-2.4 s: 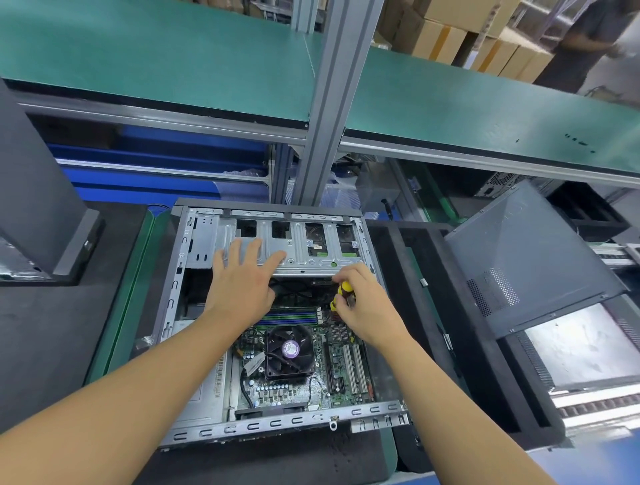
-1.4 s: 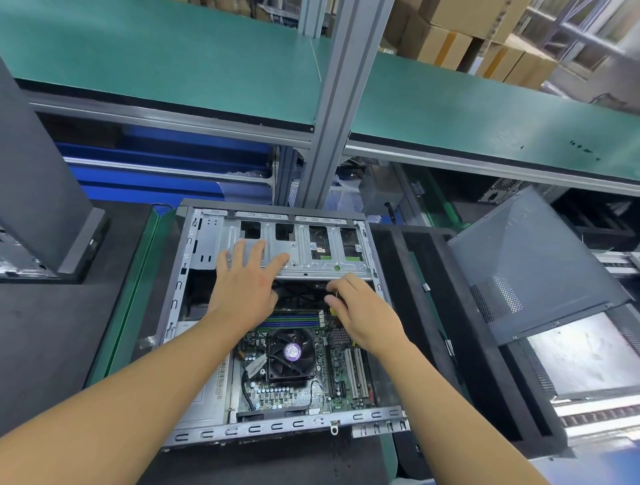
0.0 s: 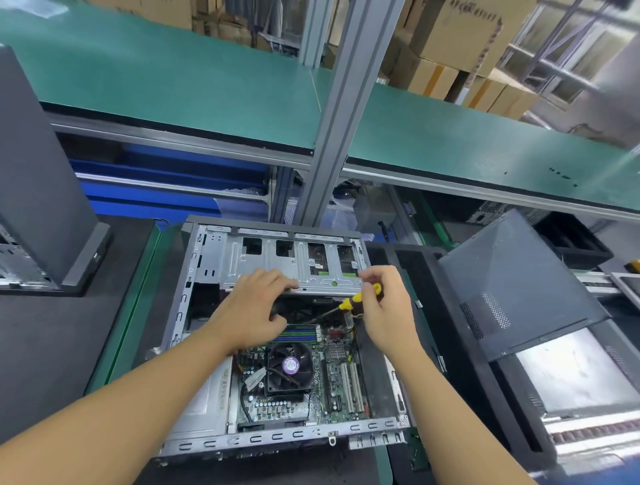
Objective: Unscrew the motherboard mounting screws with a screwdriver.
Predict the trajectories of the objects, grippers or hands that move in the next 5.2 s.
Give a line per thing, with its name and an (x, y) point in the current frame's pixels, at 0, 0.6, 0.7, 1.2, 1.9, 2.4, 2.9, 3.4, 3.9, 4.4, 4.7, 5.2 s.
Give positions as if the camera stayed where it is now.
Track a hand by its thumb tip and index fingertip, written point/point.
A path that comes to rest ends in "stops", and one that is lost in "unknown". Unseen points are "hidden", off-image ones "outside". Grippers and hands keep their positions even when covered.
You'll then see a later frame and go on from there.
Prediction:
yellow and black screwdriver: (347, 304) (342, 298) (344, 299) (414, 295) (518, 377) (494, 344) (399, 306) (376, 322) (358, 326) (354, 329) stops
left hand: (280, 314)/(295, 285) (300, 310)/(297, 300) (300, 309)/(297, 305) (375, 302)/(390, 299) (442, 394)/(444, 403) (422, 333)/(448, 345) (331, 316)/(339, 323) (335, 345)/(356, 329) (317, 340)/(330, 328) (319, 342)/(334, 334) stops
right hand: (367, 284)/(360, 277) (369, 281)/(368, 272) (371, 281)/(370, 273) (436, 306)/(431, 302) (537, 393)/(539, 388) (531, 339)/(530, 337) (427, 292)/(426, 284) (382, 312)/(381, 305) (362, 323)/(357, 315) (369, 326)/(357, 319) stops

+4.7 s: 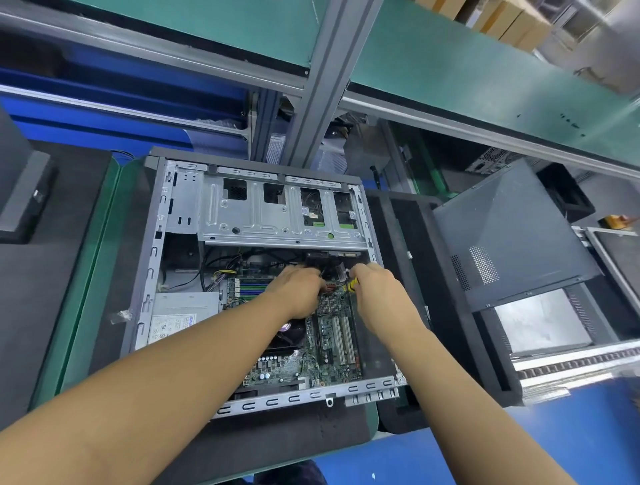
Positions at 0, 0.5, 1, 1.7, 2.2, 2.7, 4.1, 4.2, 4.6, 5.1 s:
yellow and black screwdriver: (350, 286) (350, 288) (349, 288) (351, 288) (351, 287) (352, 287) (354, 278) stops
left hand: (309, 296)/(327, 287) (306, 295)/(326, 286) (306, 295)/(326, 286) (305, 294)/(326, 286) (306, 295)/(327, 285) (304, 295)/(326, 285) (352, 286)/(353, 280) (356, 286)/(354, 279) (357, 285)/(359, 264) (357, 286)/(357, 273)
right hand: (366, 287)/(353, 276) (367, 288)/(354, 278) (369, 289)/(354, 279) (367, 290)/(354, 279) (369, 290)/(354, 279) (368, 292)/(354, 281) (361, 274)/(357, 266) (353, 261)/(369, 259) (369, 272)/(368, 261) (363, 258)/(373, 258)

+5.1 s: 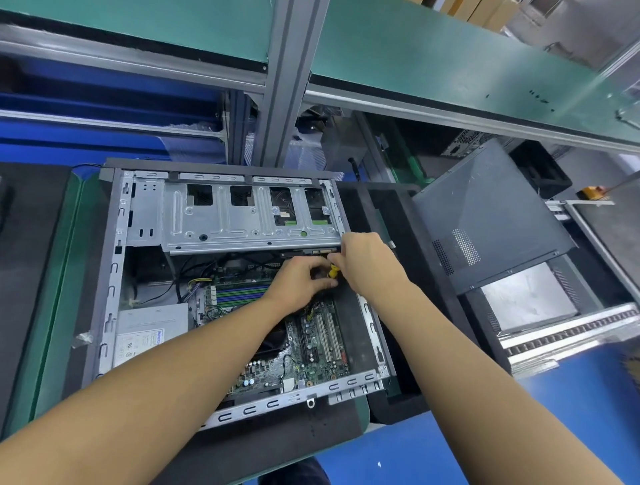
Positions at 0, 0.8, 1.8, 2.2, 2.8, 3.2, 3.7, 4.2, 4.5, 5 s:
yellow and black screwdriver: (333, 272) (336, 276) (331, 259) (335, 271) (335, 271) (337, 274) (337, 271) (337, 273) stops
left hand: (336, 282)/(336, 268) (333, 283)/(338, 272) (333, 284)/(328, 283) (335, 283)/(337, 269) (332, 288)/(333, 273) (337, 286)/(339, 271) (333, 283)/(336, 269) (335, 287)/(337, 270) (337, 289)/(336, 275) (336, 290)/(340, 277)
right hand: (337, 253)/(348, 252) (339, 268)/(334, 255) (328, 261)/(343, 252) (342, 270)/(335, 256) (337, 265)/(336, 253) (340, 268)/(339, 256) (347, 263)/(340, 250) (340, 262)/(342, 251) (329, 255)/(350, 251) (330, 253)/(348, 248)

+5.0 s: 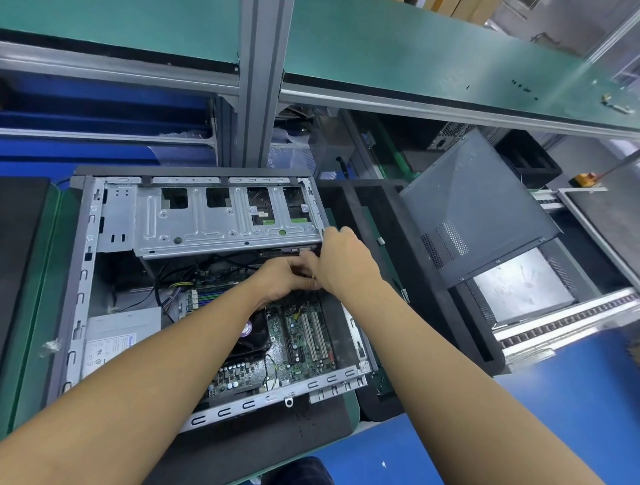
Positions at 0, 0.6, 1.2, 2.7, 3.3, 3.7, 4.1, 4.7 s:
yellow and black screwdriver: (314, 274) hidden hidden (314, 273) (313, 273) (319, 271) (329, 269) (376, 244)
left hand: (319, 287)/(321, 274) (316, 290)/(317, 281) (319, 289)/(325, 272) (320, 288)/(322, 272) (314, 290)/(318, 273) (293, 287)/(308, 278) (314, 305)/(306, 279) (330, 273)/(342, 277)
right hand: (308, 250)/(326, 245) (312, 259)/(325, 249) (324, 265)/(324, 248) (320, 252)/(327, 246) (318, 254)/(322, 246) (324, 254)/(327, 248) (335, 244)/(333, 239) (389, 212)/(382, 214)

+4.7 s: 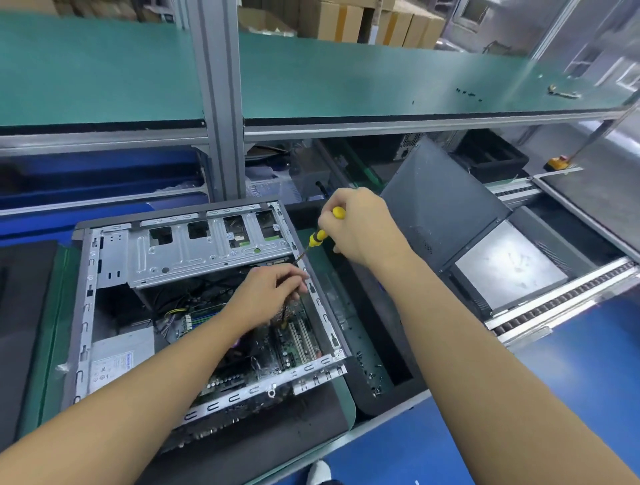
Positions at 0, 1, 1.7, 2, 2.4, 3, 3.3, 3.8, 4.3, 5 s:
yellow and black screwdriver: (316, 239) (364, 244) (267, 215) (231, 256) outside (93, 442) (81, 419) stops
left hand: (298, 276)/(309, 279) (332, 267)/(342, 271) (213, 276)/(224, 278) (238, 258)/(248, 264) (20, 306)/(31, 299) (90, 402)/(101, 405) (10, 421)/(31, 411) outside outside outside
right hand: (327, 213)/(323, 216) (365, 215)/(362, 213) (278, 222)/(282, 222) (240, 273)/(235, 257) (60, 326)/(52, 316) (47, 363)/(32, 368) outside outside outside unknown

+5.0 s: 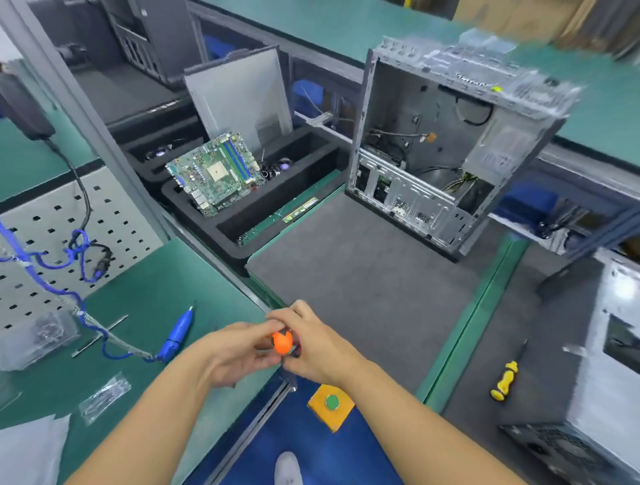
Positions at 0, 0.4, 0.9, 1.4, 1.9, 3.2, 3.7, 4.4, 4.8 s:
long orange and black screwdriver: (283, 343) (460, 292) outside outside outside outside outside outside outside
left hand: (286, 325)/(291, 337) (459, 276)/(425, 320) outside outside outside (637, 384)/(597, 359) (639, 394)/(603, 359) outside/(609, 364) (608, 369)/(594, 375)
right hand: (282, 357)/(265, 321) (452, 292)/(463, 283) outside outside outside outside outside outside outside

